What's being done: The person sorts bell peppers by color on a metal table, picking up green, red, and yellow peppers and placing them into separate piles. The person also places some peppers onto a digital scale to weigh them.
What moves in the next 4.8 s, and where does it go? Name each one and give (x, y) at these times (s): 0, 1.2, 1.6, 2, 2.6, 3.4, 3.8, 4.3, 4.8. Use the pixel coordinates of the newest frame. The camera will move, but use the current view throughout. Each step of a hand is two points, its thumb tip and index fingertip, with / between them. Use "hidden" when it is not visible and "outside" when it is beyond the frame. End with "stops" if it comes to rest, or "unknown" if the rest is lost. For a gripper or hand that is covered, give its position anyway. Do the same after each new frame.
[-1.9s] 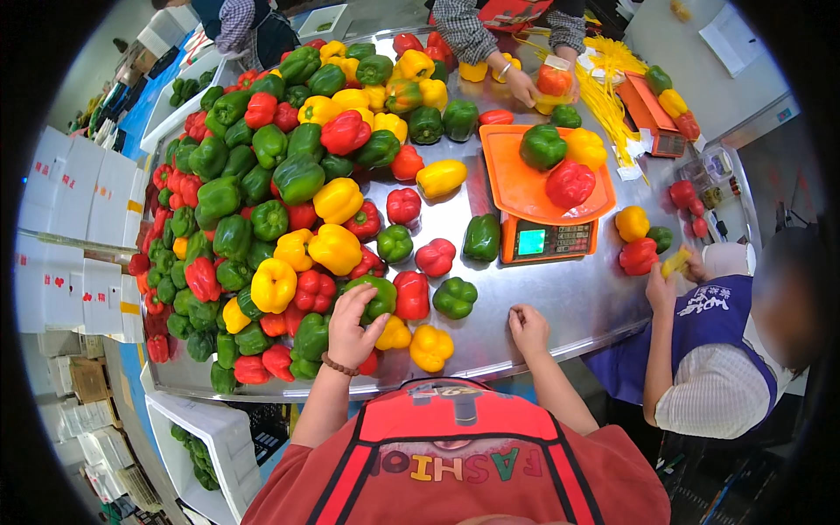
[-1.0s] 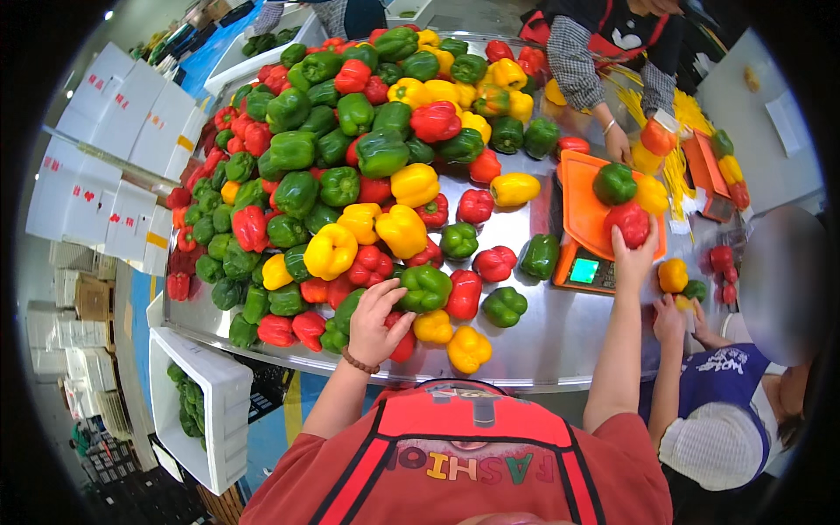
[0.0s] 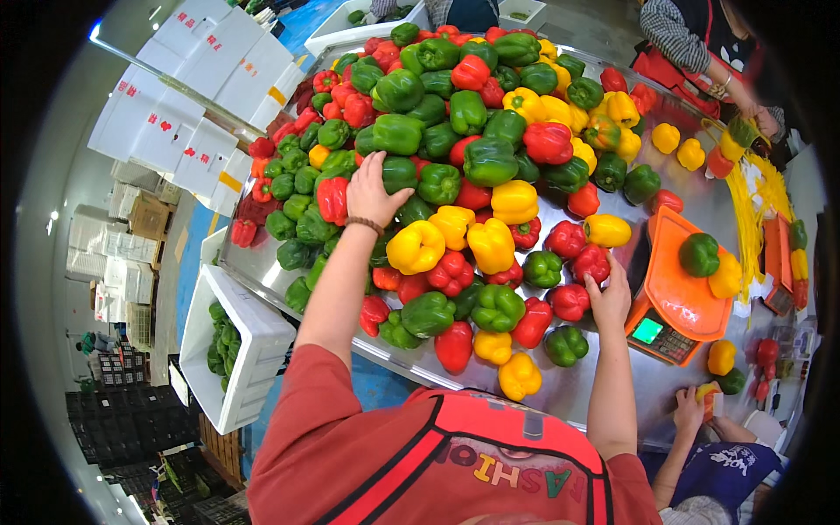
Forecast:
large red bell pepper: hidden hidden hidden (360, 110) (360, 110) (354, 90) (358, 99) (368, 121) (531, 283)
green bell pepper: (398, 134) (372, 97) (304, 131) hidden hidden hidden hidden hidden hidden
left hand: (408, 191)/(380, 152) (386, 121)/(350, 87) (319, 138)/(287, 138) (346, 115)/(329, 104) (388, 157)/(377, 141) (368, 99)/(347, 84) (371, 114)/(347, 92) (368, 125)/(353, 96) (515, 308)/(527, 268)
right hand: (588, 277)/(610, 253) (595, 283)/(614, 261) (597, 285)/(617, 264) (597, 285)/(617, 264) (597, 287)/(617, 266) (597, 285)/(616, 265) (596, 288)/(616, 267) (597, 281)/(617, 261) (510, 318)/(557, 257)

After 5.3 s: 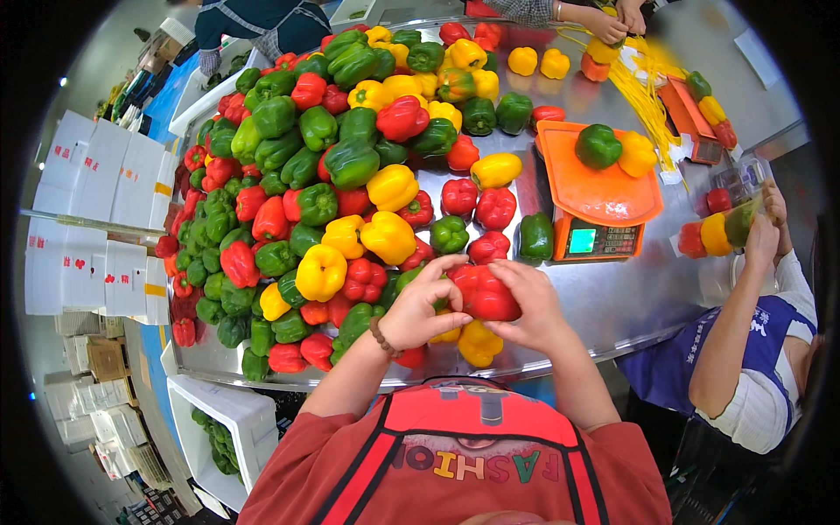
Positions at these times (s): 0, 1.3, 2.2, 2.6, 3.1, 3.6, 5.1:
large red bell pepper: (483, 291) (625, 179) stops
lobed green bell pepper: (413, 283) (413, 283) (413, 283) (413, 283) (413, 283) (454, 255) (588, 180)
dark green bell pepper: (597, 146) (597, 146) (597, 146) (597, 146) (597, 146) (597, 146) (640, 116)
left hand: (466, 323)/(456, 310) (462, 336)/(462, 321) (393, 282)/(391, 269) (345, 297)/(324, 279) (371, 327)/(355, 313) (369, 322)/(357, 309) (391, 293)/(381, 277)
right hand: (491, 319)/(496, 261) (631, 227)/(628, 225) (586, 389)/(590, 383) (559, 383)/(567, 389) (512, 343)/(513, 316) (450, 290)/(463, 225) (631, 133)/(664, 97)

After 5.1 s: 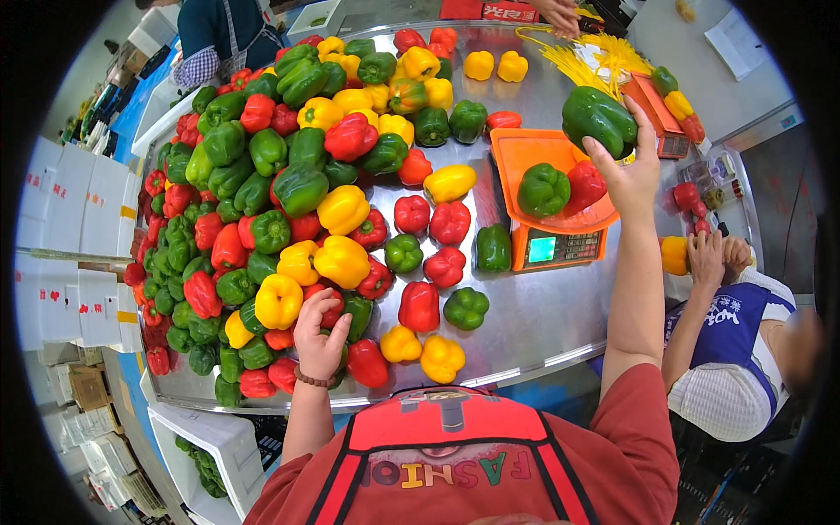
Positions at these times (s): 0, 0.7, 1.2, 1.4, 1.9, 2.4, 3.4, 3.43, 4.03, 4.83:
lobed green bell pepper: (543, 190) (543, 190) (536, 191) (513, 212) (397, 302) (393, 308) hidden hidden (404, 310) (397, 308)
dark green bell pepper: (598, 122) (554, 150) (554, 151) (554, 151) (554, 151) (554, 151) (589, 198) (586, 217) (517, 317) (517, 317)
large green bell pepper: (301, 189) (301, 189) (302, 189) (305, 211) (317, 240) (508, 213) (548, 178) stops
left hand: (348, 318)/(336, 303) (325, 271)/(310, 250) (312, 211)/(295, 165) (319, 241)/(295, 190) (282, 226)/(324, 215) (411, 298)/(376, 244) (414, 314)/(412, 300) (415, 314)/(412, 300) (413, 309)/(410, 298) (409, 323)/(396, 282)
right hand: (588, 141)/(625, 100) (548, 151)/(563, 123) (531, 210)/(540, 164) (510, 240)/(520, 187) (405, 329)/(397, 278) (492, 247)/(521, 192) (592, 208)/(614, 171) (581, 233)/(604, 193) (539, 272)/(563, 236) (535, 232)/(549, 203)

